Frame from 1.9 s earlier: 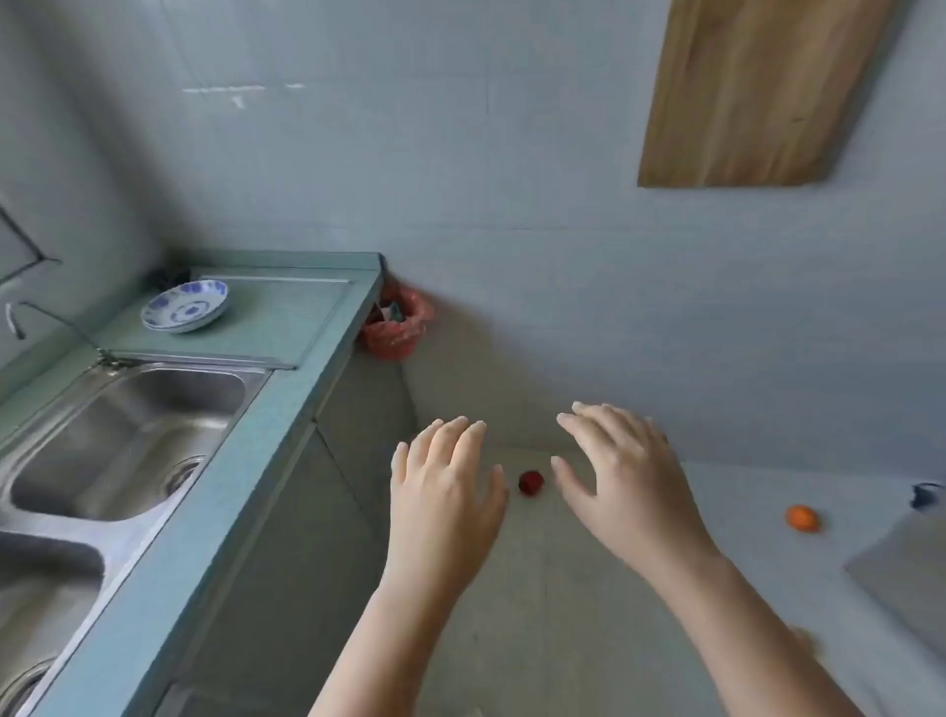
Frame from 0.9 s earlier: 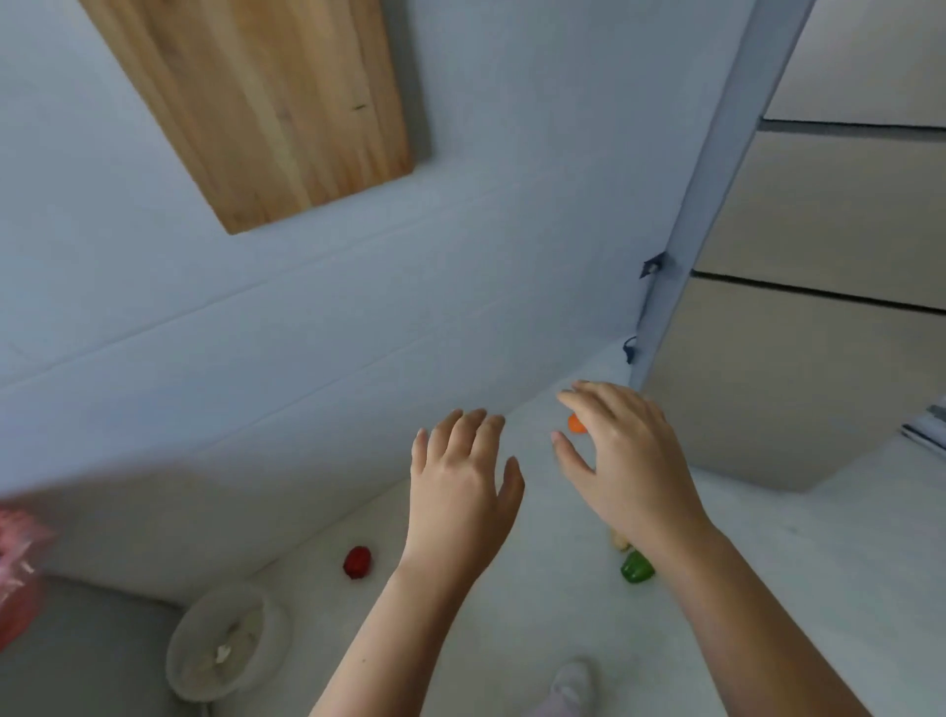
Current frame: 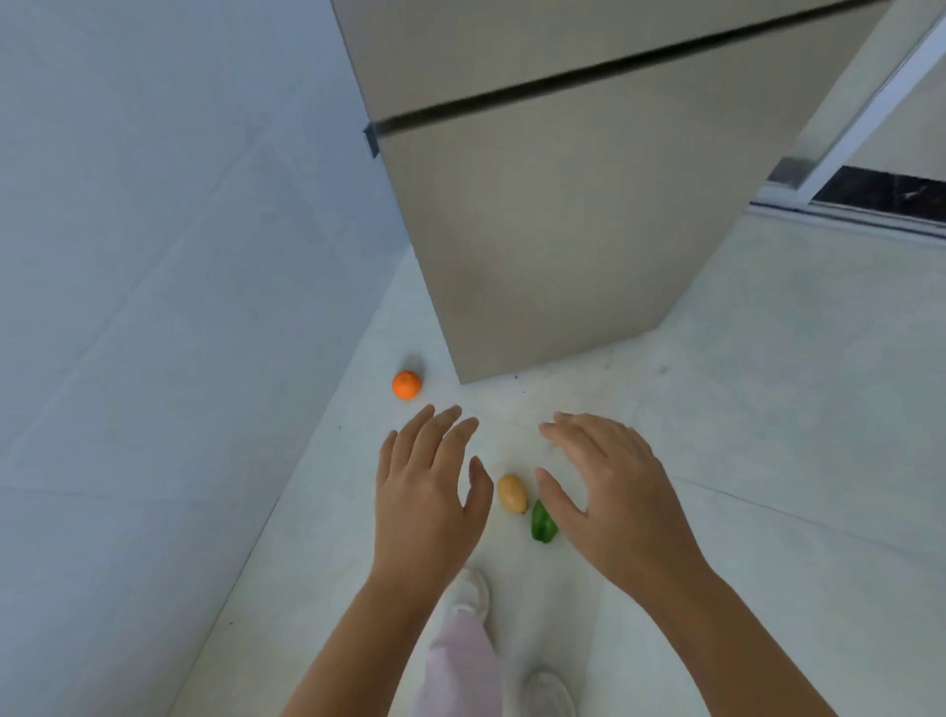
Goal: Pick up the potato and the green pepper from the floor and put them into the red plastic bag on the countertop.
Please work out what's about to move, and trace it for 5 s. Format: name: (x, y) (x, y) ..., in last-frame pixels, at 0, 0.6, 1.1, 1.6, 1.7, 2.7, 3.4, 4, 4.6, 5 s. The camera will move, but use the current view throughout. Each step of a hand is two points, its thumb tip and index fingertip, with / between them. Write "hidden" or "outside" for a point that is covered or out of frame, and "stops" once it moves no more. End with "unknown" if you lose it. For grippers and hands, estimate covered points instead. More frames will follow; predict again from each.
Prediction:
yellow potato: (511, 494) (511, 494) (511, 494) (519, 496) (519, 497) (504, 475) (619, 498) hidden hidden hidden
green bell pepper: (544, 520) (544, 520) (544, 520) (542, 523) (542, 523) (550, 496) (778, 523) hidden hidden hidden
left hand: (472, 458)/(472, 424) (504, 467)/(501, 457) (520, 495)/(515, 467) (530, 506)/(521, 473) (529, 508)/(519, 474) (517, 487)/(501, 450) (649, 548)/(630, 453) unknown
right hand: (542, 463)/(544, 432) (537, 483)/(541, 471) (533, 514)/(540, 487) (530, 525)/(539, 495) (530, 525)/(540, 495) (538, 497)/(554, 471) (742, 526)/(814, 475) unknown

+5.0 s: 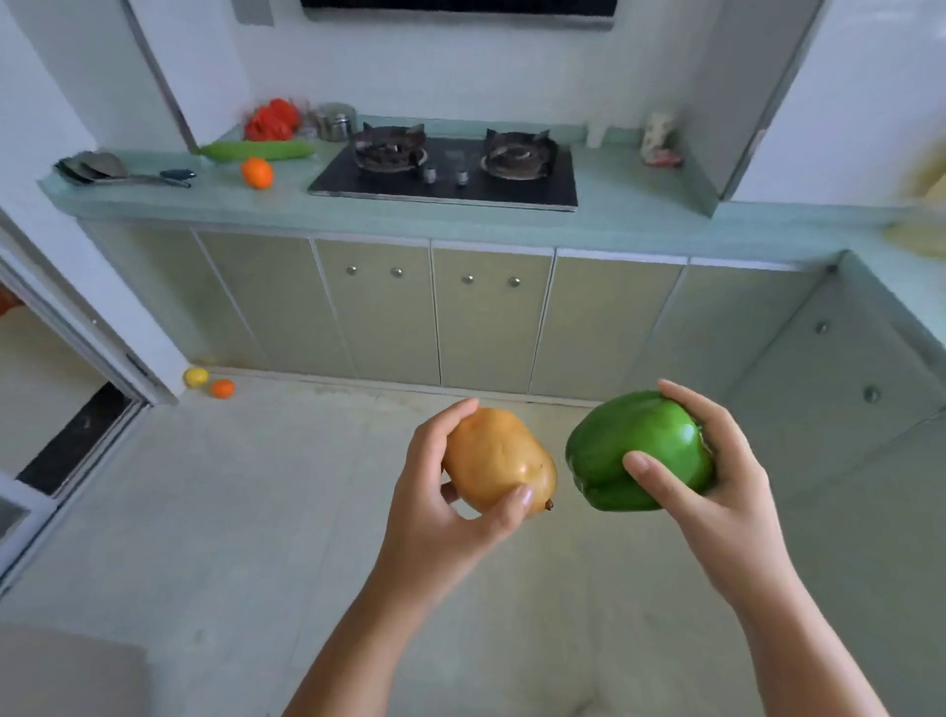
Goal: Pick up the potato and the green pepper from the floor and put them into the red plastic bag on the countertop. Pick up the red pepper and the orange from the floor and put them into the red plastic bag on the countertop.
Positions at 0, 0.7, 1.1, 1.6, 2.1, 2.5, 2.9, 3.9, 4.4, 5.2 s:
yellow potato: (500, 461) outside outside outside outside outside outside outside outside outside
green bell pepper: (639, 451) outside outside outside outside outside outside outside stops
left hand: (531, 498)/(486, 403) outside outside outside outside outside outside outside outside outside
right hand: (631, 469)/(652, 387) outside outside outside outside outside outside outside outside outside

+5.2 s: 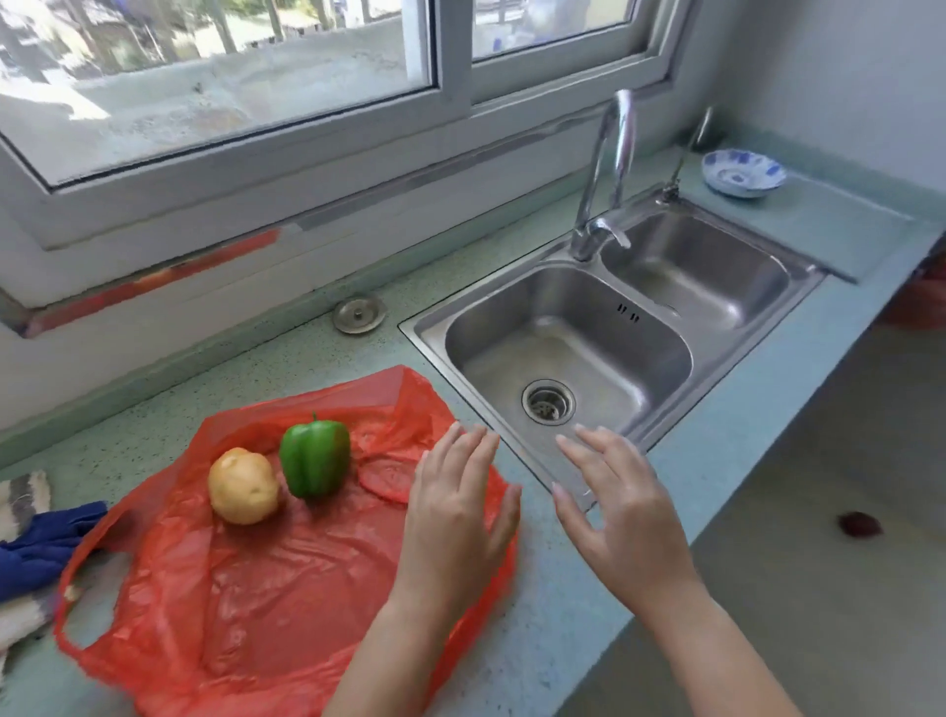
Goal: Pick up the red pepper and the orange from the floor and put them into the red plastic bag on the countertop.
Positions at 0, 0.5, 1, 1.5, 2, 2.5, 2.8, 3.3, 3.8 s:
left hand: (512, 480)/(492, 432) (925, 574)/(871, 509) outside outside outside outside outside outside/(926, 514) (884, 539)/(874, 519)
right hand: (555, 480)/(556, 436) outside outside outside outside outside outside outside outside

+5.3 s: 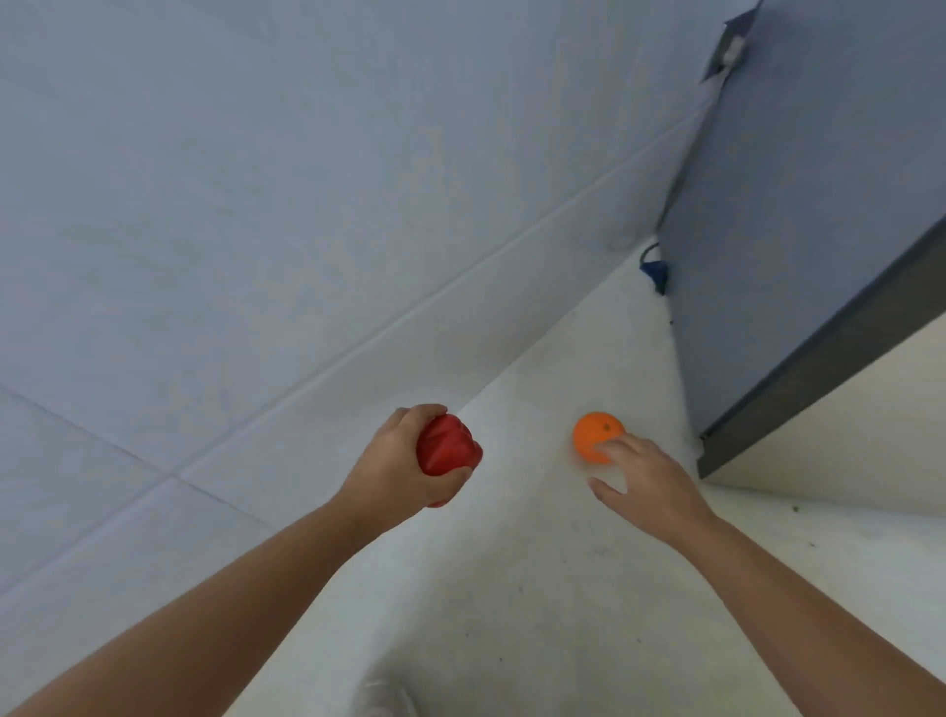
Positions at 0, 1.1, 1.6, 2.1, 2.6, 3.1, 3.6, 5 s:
red bell pepper: (446, 455) (453, 476) (442, 520) (439, 500) hidden hidden hidden hidden
orange: (597, 436) (580, 463) (529, 495) (596, 488) hidden hidden hidden hidden
left hand: (470, 467)/(448, 403) (470, 488)/(454, 438) (462, 523)/(434, 474) (465, 502)/(427, 431) unknown
right hand: (590, 476)/(595, 445) (568, 477)/(579, 439) (510, 508)/(526, 458) (565, 509)/(612, 421) unknown

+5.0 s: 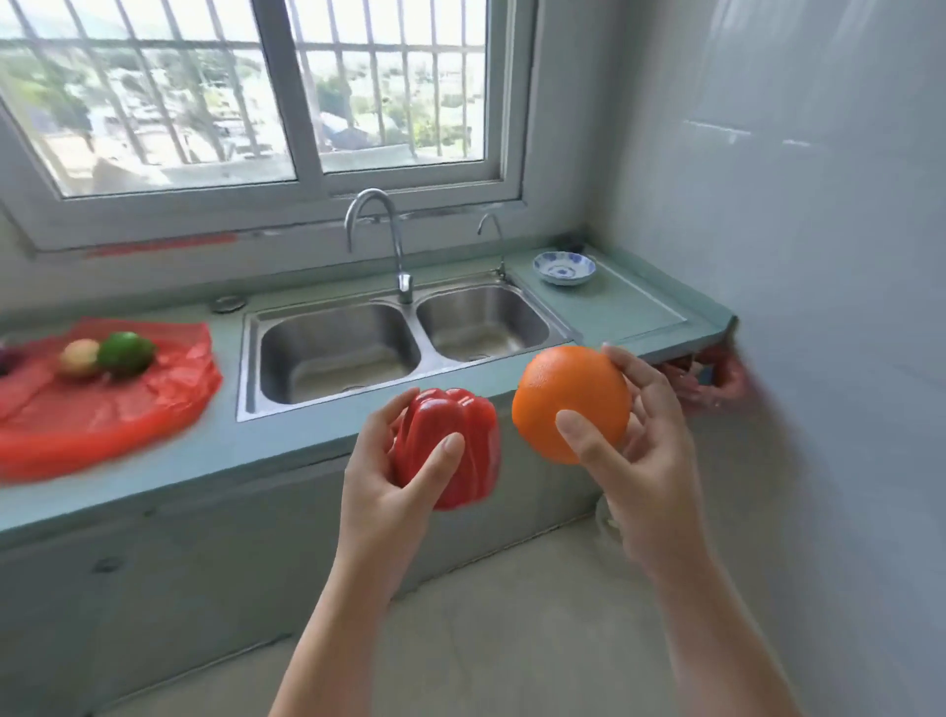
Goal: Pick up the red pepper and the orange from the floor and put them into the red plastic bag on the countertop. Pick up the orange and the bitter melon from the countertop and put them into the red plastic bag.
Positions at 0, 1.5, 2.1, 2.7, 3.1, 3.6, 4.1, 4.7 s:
red bell pepper: (446, 448) outside outside (19, 393) (40, 394) (31, 384) stops
orange: (571, 404) outside outside (71, 381) stops
left hand: (463, 447)/(432, 388) outside outside (19, 376)/outside (44, 378)/(21, 363) (25, 356)/(20, 359) outside/(0, 360) outside
right hand: (560, 428)/(596, 351) outside outside (38, 387)/(60, 354) (40, 384)/(63, 354) (38, 384)/(64, 357) (25, 364)/(55, 349) outside

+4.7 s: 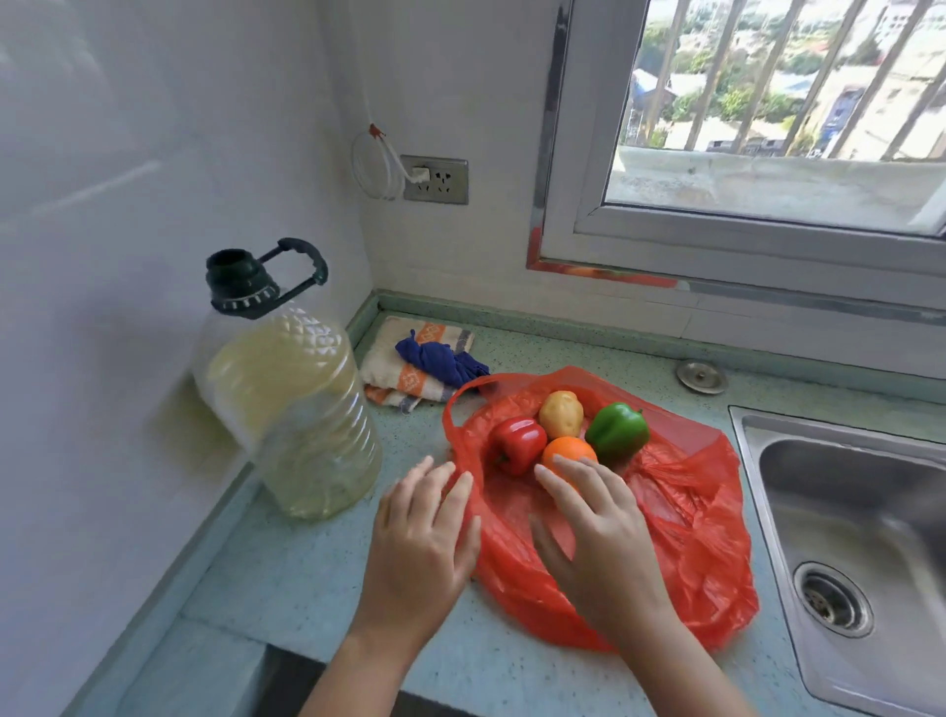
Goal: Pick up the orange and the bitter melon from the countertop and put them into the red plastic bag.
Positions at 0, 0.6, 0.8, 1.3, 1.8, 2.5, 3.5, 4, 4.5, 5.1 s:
left hand: (476, 508)/(464, 477) outside/(295, 688) outside unknown
right hand: (534, 512)/(537, 472) outside/(392, 642) outside/(386, 706) outside unknown

